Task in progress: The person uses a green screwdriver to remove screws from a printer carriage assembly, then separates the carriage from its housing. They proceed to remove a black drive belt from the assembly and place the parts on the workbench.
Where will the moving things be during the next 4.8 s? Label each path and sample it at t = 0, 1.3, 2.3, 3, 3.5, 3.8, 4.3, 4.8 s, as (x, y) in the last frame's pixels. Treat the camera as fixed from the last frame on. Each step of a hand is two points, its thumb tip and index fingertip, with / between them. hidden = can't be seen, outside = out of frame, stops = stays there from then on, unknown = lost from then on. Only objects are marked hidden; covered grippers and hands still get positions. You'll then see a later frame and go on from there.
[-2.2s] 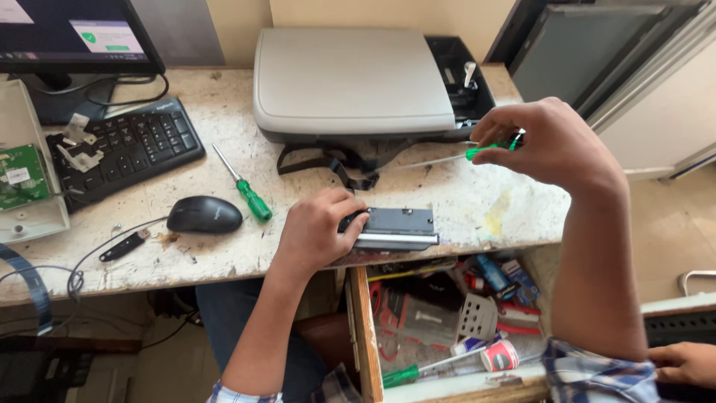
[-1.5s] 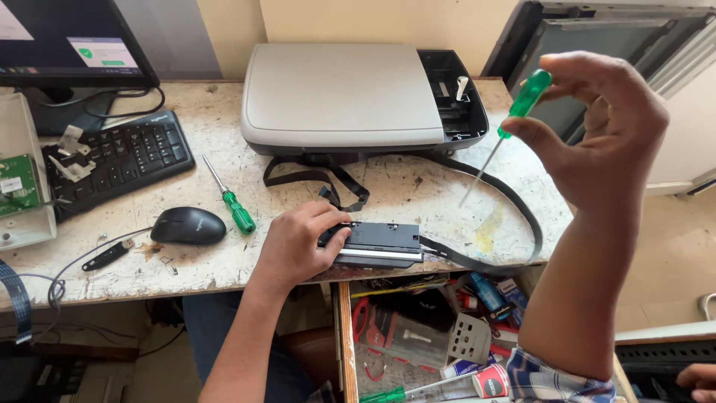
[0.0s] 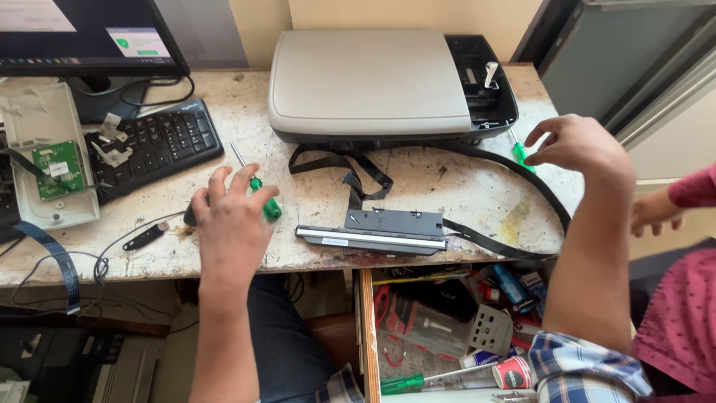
dark-green screwdriver: (255, 184) (299, 157) (288, 195) (283, 183) (272, 180) stops
long green screwdriver: (436, 377) (436, 377) (430, 386) (465, 349) (468, 126) (492, 119) (446, 143) (438, 150)
left hand: (252, 214)/(273, 197) (299, 159)/(302, 143) (285, 198)/(298, 192) (284, 188)/(295, 181) (351, 214)/(345, 206) (401, 253)/(386, 210) (398, 262)/(394, 225) (399, 262)/(394, 224)
right hand: (525, 164)/(529, 143) (440, 204)/(422, 169) (449, 390)/(435, 377) (486, 356)/(480, 342) (467, 163)/(481, 80) (489, 122)/(525, 51) (441, 150)/(454, 105) (430, 155)/(443, 110)

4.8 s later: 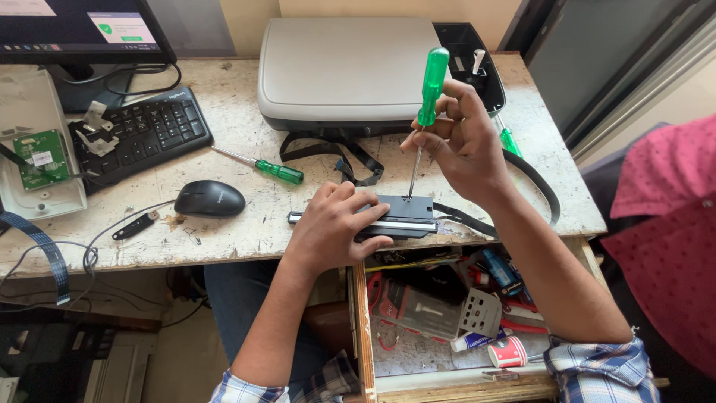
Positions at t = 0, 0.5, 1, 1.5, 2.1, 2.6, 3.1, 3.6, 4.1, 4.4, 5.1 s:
long green screwdriver: (424, 128) (422, 132) (420, 133) (427, 130) (424, 136) (428, 136) (426, 131) (435, 128) (461, 112) (471, 110) (471, 110)
black scanner carriage assembly: (376, 218) (381, 216) (393, 216) (397, 216) (400, 216) (394, 217) (399, 213) (399, 214) (399, 216) (397, 219) (387, 220)
left hand: (389, 242)/(383, 205) (390, 242)/(385, 205) (393, 199)/(399, 188) (401, 199)/(411, 177) (407, 198)/(420, 171) (403, 199)/(418, 166) (405, 198)/(423, 165) (406, 197)/(420, 163) (405, 200)/(431, 176) (402, 202)/(427, 176) (406, 193)/(425, 173)
right hand: (417, 135)/(428, 89) (414, 139)/(424, 105) (410, 144)/(415, 113) (419, 140)/(415, 107) (419, 146)/(409, 117) (411, 146)/(426, 116) (420, 141)/(416, 95) (432, 140)/(425, 91) (449, 123)/(454, 74) (458, 120)/(464, 73) (458, 120)/(467, 70)

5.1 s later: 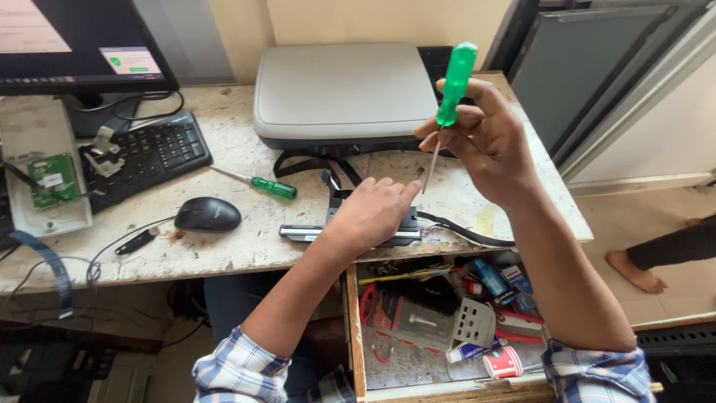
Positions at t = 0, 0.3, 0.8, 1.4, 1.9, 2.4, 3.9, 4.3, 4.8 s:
long green screwdriver: (444, 123) (444, 123) (445, 120) (438, 130) (445, 131) (440, 132) (418, 132) (408, 83) (378, 145)
black scanner carriage assembly: (380, 231) (379, 234) (357, 235) stops
left hand: (397, 204)/(415, 184) (395, 202)/(413, 176) (278, 204)/(278, 186) (230, 226)/(227, 210) (227, 294)/(214, 264) (192, 253)/(147, 221) unknown
right hand: (437, 133)/(441, 86) (437, 135)/(440, 87) (443, 129)/(444, 89) (432, 138)/(436, 106) (441, 137)/(429, 112) (438, 139)/(436, 108) (412, 147)/(420, 114) (391, 100)/(433, 26) (374, 113)/(363, 121)

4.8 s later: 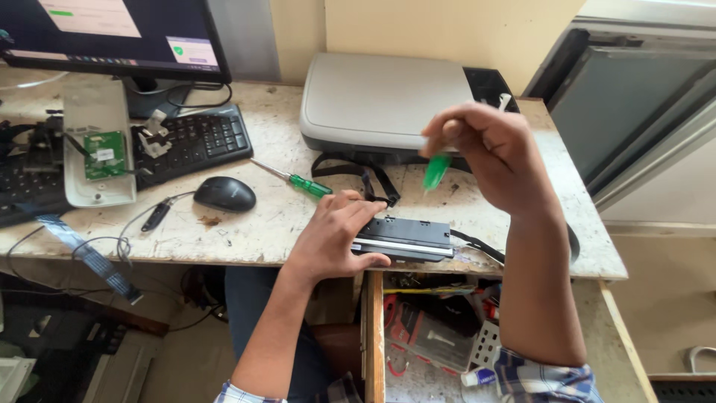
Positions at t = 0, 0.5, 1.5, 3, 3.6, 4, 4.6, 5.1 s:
long green screwdriver: (443, 154) (392, 212) (468, 156) (464, 123) (446, 128) (414, 145) (407, 148) (401, 151)
black scanner carriage assembly: (389, 238) (395, 236) (400, 231) (387, 220) (387, 220) (400, 228) stops
left hand: (390, 264)/(383, 202) (395, 261)/(388, 205) (394, 270)/(366, 173) (401, 259)/(393, 226) (345, 240)/(337, 221) (381, 193)/(383, 181) (395, 199)/(395, 189) (392, 201)/(390, 197)
right hand: (444, 123)/(431, 130) (417, 185)/(408, 168) (473, 169)/(456, 144) (450, 132)/(484, 58) (440, 136)/(478, 52) (409, 153)/(430, 75) (400, 158)/(406, 80) (391, 161)/(397, 82)

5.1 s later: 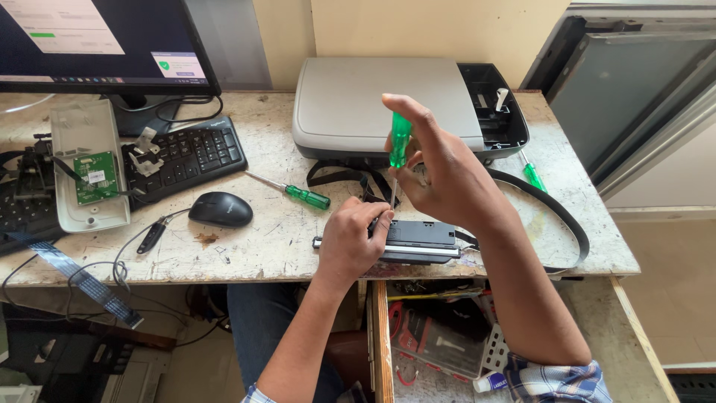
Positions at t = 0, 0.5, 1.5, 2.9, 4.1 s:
long green screwdriver: (396, 165) (395, 157) (372, 159) (381, 159) (387, 162)
right hand: (387, 174)/(389, 95) (390, 122)/(385, 97) (340, 119)/(345, 99) (359, 117)/(359, 106) (371, 122)/(364, 110)

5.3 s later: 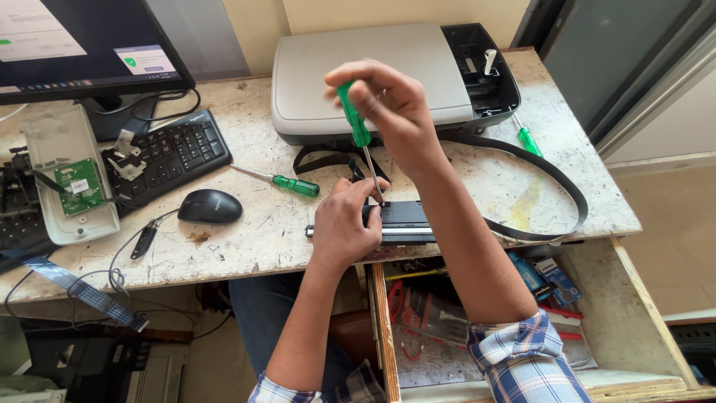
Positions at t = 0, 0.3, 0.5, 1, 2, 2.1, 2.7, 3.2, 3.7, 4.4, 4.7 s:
long green screwdriver: (362, 141) (362, 139) (363, 139) (463, 57) (555, 190) (555, 189) (565, 188) (477, 184) (538, 196) (658, 96) (589, 123)
black scanner carriage assembly: (390, 224) (391, 223) (390, 225) (395, 223) (396, 228) (396, 228) (381, 232) (379, 237) (379, 237) (388, 230) (385, 229)
left hand: (374, 209)/(383, 187) (374, 210)/(384, 182) (376, 209)/(385, 183) (380, 208)/(387, 184) (378, 211)/(392, 179) (377, 211)/(392, 179) (307, 212)/(302, 179) (172, 250)/(159, 226) (257, 225)/(242, 212) (373, 252)/(346, 195) (373, 257)/(349, 198)
right hand: (350, 98)/(336, 85) (349, 100)/(335, 92) (333, 102)/(329, 85) (462, 64)/(432, 56) (441, 239)/(433, 191) (440, 239)/(431, 192) (435, 234)/(434, 190) (428, 228)/(433, 191) (448, 192)/(438, 169) (692, 68)/(713, 72) (598, 133)/(614, 125)

